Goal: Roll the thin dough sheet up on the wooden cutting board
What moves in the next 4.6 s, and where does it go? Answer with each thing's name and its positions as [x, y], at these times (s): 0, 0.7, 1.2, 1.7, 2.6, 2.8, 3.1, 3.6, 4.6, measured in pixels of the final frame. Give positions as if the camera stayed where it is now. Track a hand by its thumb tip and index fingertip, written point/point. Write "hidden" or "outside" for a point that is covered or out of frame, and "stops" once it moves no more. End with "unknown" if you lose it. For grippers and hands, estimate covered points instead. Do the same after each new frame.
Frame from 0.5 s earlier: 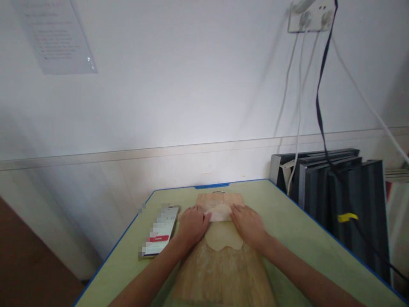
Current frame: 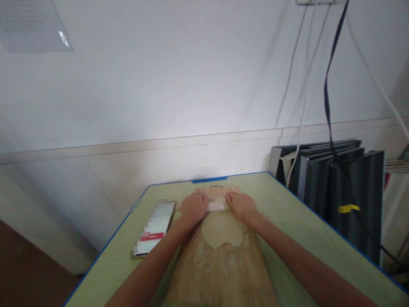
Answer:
wooden rolling pin: [217, 206] [215, 199] [216, 197] [217, 200] [219, 208] [219, 204] [218, 201] [220, 201] [223, 202]
left hand: [207, 203]/[203, 199] [206, 191]/[203, 188] unknown
right hand: [227, 195]/[227, 200] [227, 186]/[228, 188] [226, 188]/[228, 186] unknown

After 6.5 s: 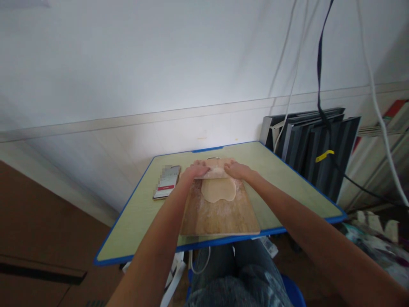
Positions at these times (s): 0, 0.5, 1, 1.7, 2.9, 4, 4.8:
wooden rolling pin: [216, 174] [216, 175] [218, 186] [217, 190] [217, 185] stops
thin dough sheet: [218, 188] [219, 191] [222, 197] stops
wooden cutting board: [219, 196] [220, 199] [223, 211] stops
right hand: [224, 175]/[224, 170] [225, 175]/[225, 173] [227, 177]/[228, 181] [224, 178]/[225, 175] stops

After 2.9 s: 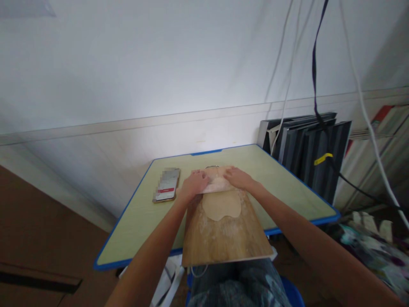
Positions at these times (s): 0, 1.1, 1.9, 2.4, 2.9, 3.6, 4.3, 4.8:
left hand: [209, 182]/[206, 176] [210, 184]/[206, 179] [209, 181]/[205, 177] [211, 191]/[207, 187] [210, 185]/[205, 181] stops

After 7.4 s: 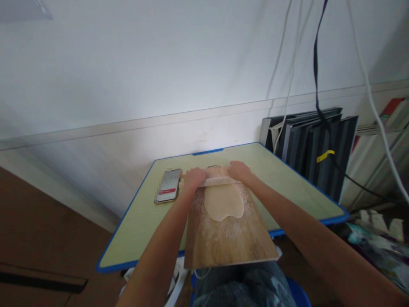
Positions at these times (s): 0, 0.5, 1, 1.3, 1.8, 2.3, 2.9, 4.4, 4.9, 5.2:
wooden rolling pin: [217, 181] [217, 186] [216, 198] [211, 215] [212, 216] [213, 215] [219, 222] [218, 213] [218, 205] [218, 209]
right hand: [227, 172]/[229, 167] [228, 177]/[229, 182] [234, 205]/[229, 195] [238, 224]/[231, 208] [229, 202]/[223, 192] [224, 189]/[218, 184] [242, 211]/[237, 198] [238, 202]/[233, 193] [237, 197]/[230, 191] [235, 199]/[229, 191]

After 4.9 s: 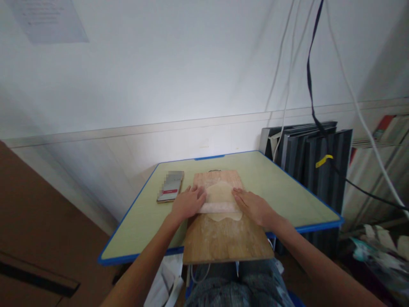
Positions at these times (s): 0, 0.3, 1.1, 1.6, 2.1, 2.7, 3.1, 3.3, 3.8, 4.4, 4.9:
wooden rolling pin: [217, 207] [217, 210] [216, 208] [216, 224] [215, 210] [220, 224] [216, 216] [217, 220] [217, 218] [220, 225] [217, 222]
right hand: [235, 199]/[229, 194] [234, 200]/[229, 193] [230, 198]/[226, 192] [237, 227]/[231, 211] [218, 188]/[218, 183] [233, 198]/[228, 192] [218, 189]/[216, 184] [231, 199]/[226, 193] [221, 189]/[217, 186] [237, 206]/[231, 198] [228, 198]/[225, 192]

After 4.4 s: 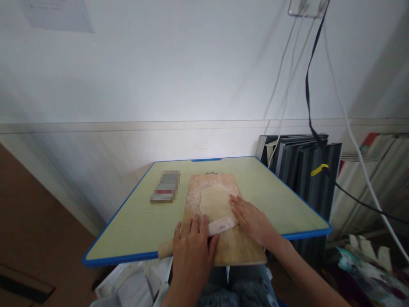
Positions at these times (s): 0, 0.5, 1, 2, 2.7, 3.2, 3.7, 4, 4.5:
left hand: [211, 234]/[206, 219] [206, 234]/[204, 219] [211, 235]/[208, 220] [191, 248]/[193, 232] [194, 238]/[190, 230] [196, 238]/[190, 231] stops
right hand: [233, 209]/[227, 201] [224, 201]/[221, 195] [235, 215]/[229, 205] [236, 217]/[229, 210] [239, 215]/[233, 207] [240, 215]/[235, 206] [242, 214]/[237, 208] stops

